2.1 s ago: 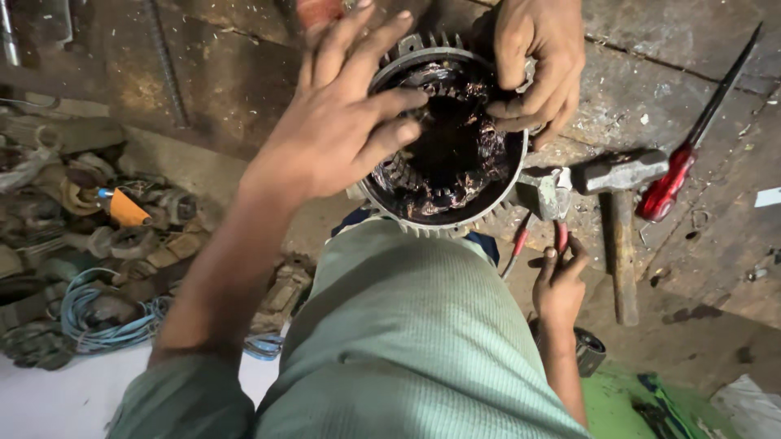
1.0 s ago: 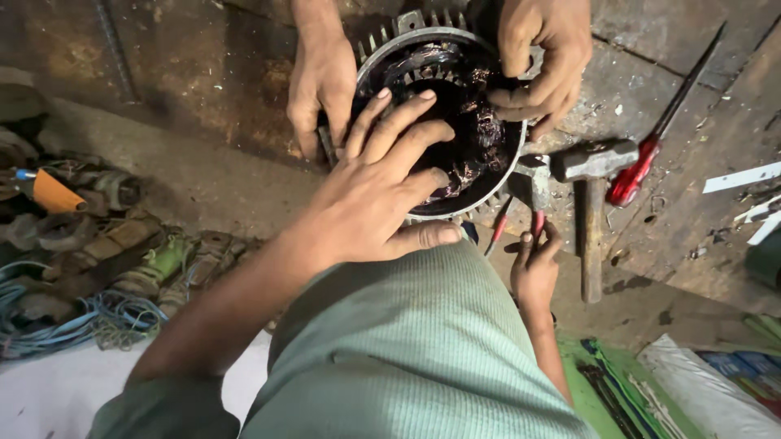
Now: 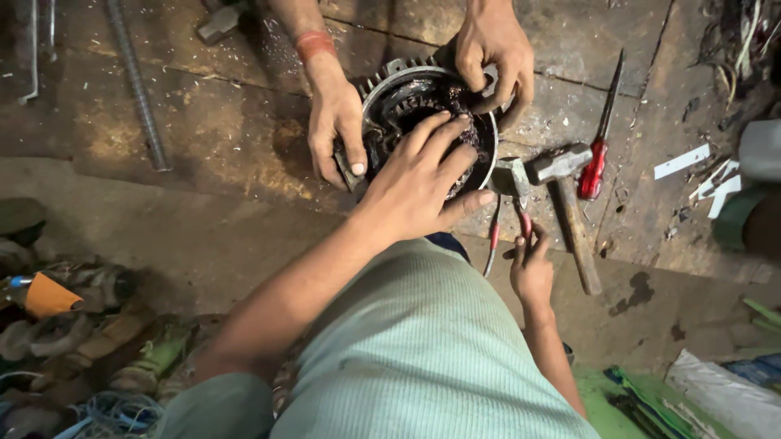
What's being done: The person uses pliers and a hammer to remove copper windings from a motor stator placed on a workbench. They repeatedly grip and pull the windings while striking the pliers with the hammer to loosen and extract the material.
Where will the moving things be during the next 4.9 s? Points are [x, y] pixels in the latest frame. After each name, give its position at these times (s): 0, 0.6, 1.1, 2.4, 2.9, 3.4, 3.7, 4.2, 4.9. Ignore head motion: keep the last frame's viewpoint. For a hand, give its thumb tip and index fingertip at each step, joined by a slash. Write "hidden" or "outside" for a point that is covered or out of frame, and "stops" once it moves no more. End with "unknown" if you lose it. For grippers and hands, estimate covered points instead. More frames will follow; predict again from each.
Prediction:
red-handled pliers: [509, 219] [509, 219] [509, 219] [509, 219] [515, 220] [513, 225] [504, 213] [485, 208] [479, 202]
left hand: [488, 200]/[467, 152] [483, 183]/[457, 139] [473, 162]/[447, 129] [420, 163]/[405, 137] [422, 182]/[409, 152] [439, 192]/[426, 165] [441, 191]/[428, 179] [453, 212]/[447, 180] [567, 259]/[577, 207]
right hand: [519, 235]/[534, 220] [513, 231]/[527, 215] [510, 223]/[525, 202] [512, 223]/[530, 198] [543, 250]/[556, 228] [568, 240]/[567, 201] [550, 181]/[541, 149] [539, 197]/[535, 167] [589, 285]/[589, 293]

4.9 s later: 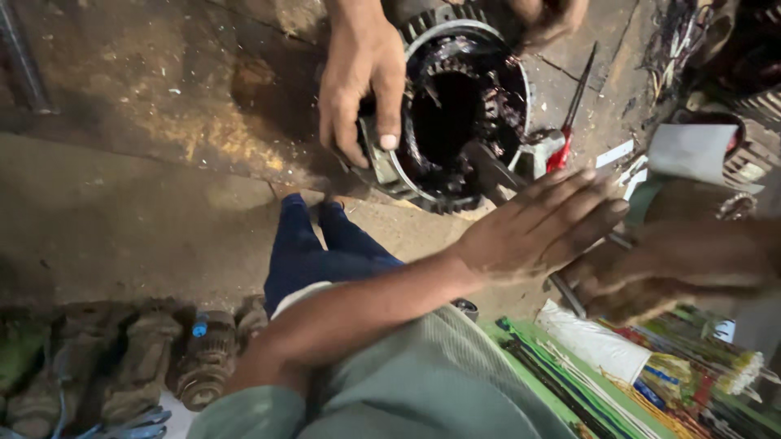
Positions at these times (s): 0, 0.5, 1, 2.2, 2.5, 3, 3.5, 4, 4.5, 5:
red-handled pliers: [512, 189] [502, 189] [498, 183] [507, 204] [505, 207] [497, 202] [496, 213] [494, 227] [499, 215] [523, 206]
left hand: [590, 250]/[615, 202] [586, 254]/[587, 240] [582, 230]/[614, 198] [518, 284]/[519, 275] [506, 280]/[518, 273] [516, 278]/[517, 273] [494, 287]/[514, 279] [464, 217]/[457, 132] [463, 214]/[456, 130] [462, 203]/[453, 128]
right hand: [589, 271]/[578, 277] [577, 297]/[582, 312] [579, 265]/[590, 249] [570, 246]/[575, 252] [558, 255]/[560, 249] [532, 247]/[534, 253] [538, 278]/[517, 284] [537, 290]/[508, 294] [541, 261]/[546, 231] [552, 251]/[602, 248]

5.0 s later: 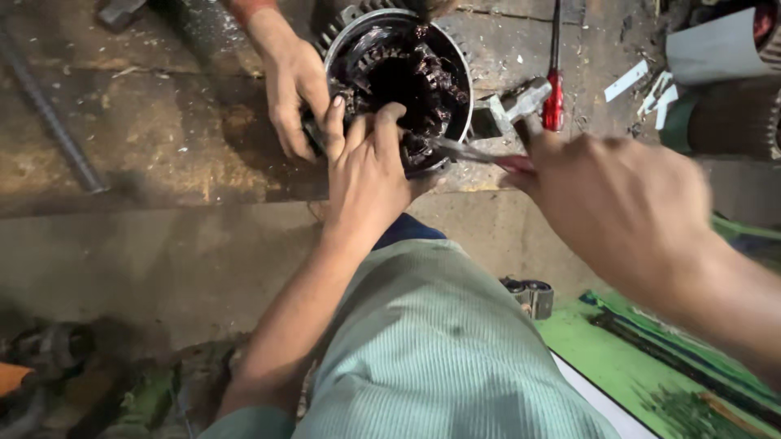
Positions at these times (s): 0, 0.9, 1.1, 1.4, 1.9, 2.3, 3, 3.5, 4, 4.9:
round finned motor stator: [398, 93] [398, 93] [398, 93] [382, 92] [387, 85] [415, 67] [424, 73] stops
red-handled pliers: [482, 156] [588, 92] [574, 82] [585, 76] stops
long red-handled screwdriver: [554, 68] [554, 68] [554, 68] [554, 68] [555, 55] [555, 68] [588, 152] [584, 158] [576, 142] [537, 136]
left hand: [438, 172]/[398, 105] [417, 174]/[366, 101] [394, 190]/[341, 111] [374, 185]/[351, 119] [438, 153]/[369, 134] [476, 71]/[414, 29] outside unknown
right hand: [525, 191]/[580, 174] [602, 116]/[606, 113] [572, 117]/[576, 104] [545, 106]/[559, 88] [530, 94]/[555, 61] [569, 85]/[559, 78] [613, 189]/[617, 157] [622, 195]/[599, 157] [616, 173]/[599, 146] [564, 164]/[566, 136]

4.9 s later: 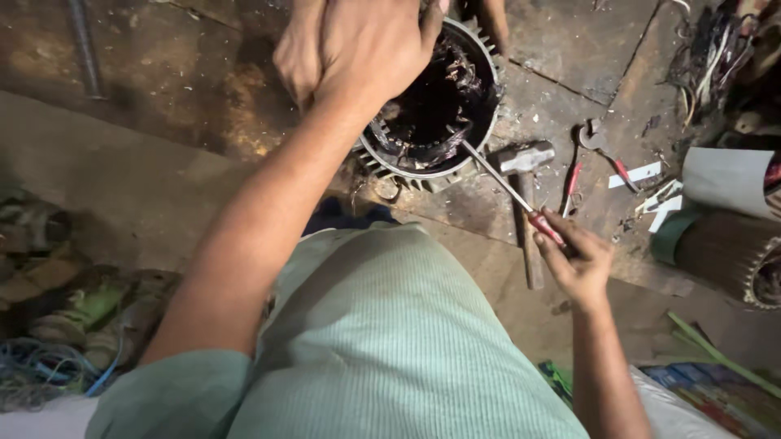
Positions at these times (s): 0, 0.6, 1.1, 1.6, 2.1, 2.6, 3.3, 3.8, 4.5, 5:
round finned motor stator: [426, 100] [426, 100] [418, 93] [409, 85] [417, 110] [424, 115] stops
red-handled pliers: [594, 159] [594, 159] [594, 159] [601, 159] [606, 162] [535, 216] [478, 206] [469, 177] [473, 180] [475, 193]
long red-handled screwdriver: [519, 199] [583, 175] [654, 150] [557, 146] stops
right hand: [538, 235]/[548, 210] [435, 121]/[448, 125] [706, 167]/[701, 164] [573, 173]/[581, 164] [596, 181]/[615, 173] [586, 265]/[601, 247] [515, 257]/[528, 231] [498, 152]/[505, 132] [511, 255]/[519, 243] [486, 286]/[495, 307]

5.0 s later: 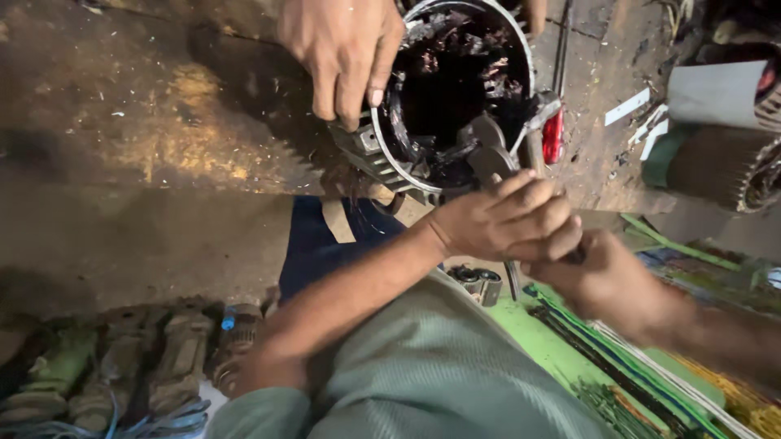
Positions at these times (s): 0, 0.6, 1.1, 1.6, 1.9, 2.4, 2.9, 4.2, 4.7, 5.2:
red-handled pliers: [503, 171] [505, 172] [507, 185] [496, 169] [534, 201] [600, 122] stops
long red-handled screwdriver: [558, 95] [558, 95] [558, 95] [558, 95] [558, 95] [558, 95] [562, 85] [575, 265] [573, 274] [564, 287]
left hand: [550, 225]/[573, 218] [559, 234]/[581, 225] [532, 234]/[541, 228] [457, 163]/[444, 92] [444, 149]/[407, 56] [397, 111]/[337, 64] [440, 107]/[458, 67] [469, 19]/[441, 13] unknown
right hand: [534, 269]/[546, 288] [521, 274]/[507, 259] [475, 258]/[492, 221] [527, 198]/[543, 195] [561, 223]/[589, 219] [604, 141]/[617, 135] [537, 117]/[562, 85] [599, 294]/[612, 249] [584, 314]/[590, 274] [563, 321]/[570, 282]

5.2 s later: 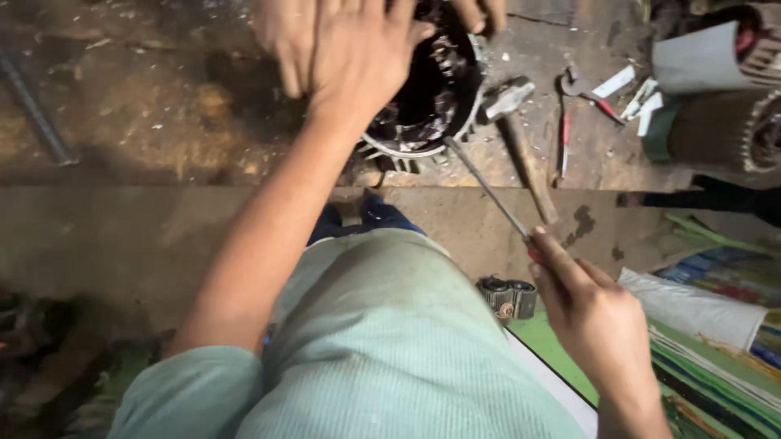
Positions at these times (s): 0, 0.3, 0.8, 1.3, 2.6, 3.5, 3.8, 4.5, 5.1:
red-handled pliers: [578, 105] [578, 105] [578, 105] [578, 105] [581, 103] [452, 114] [446, 112] [453, 134] [463, 146]
long red-handled screwdriver: [515, 223] [501, 217] [468, 201] hidden [525, 98] [525, 98] [525, 98] [525, 98] hidden
left hand: [430, 28]/outside [426, 27]/[395, 2] [428, 26]/outside [402, 31]/outside [409, 151]/[391, 132] [533, 207]/[518, 196] [522, 214]/[493, 209] [519, 197]/[531, 137] [515, 205]/[533, 169]
right hand: [537, 269]/[540, 233] [525, 269]/[526, 231] [475, 248]/[481, 215] [396, 63]/[426, 38] [580, 127]/[579, 127] [504, 82]/[494, 51] [496, 100]/[489, 56] [546, 187]/[541, 204] [526, 229]/[539, 236]

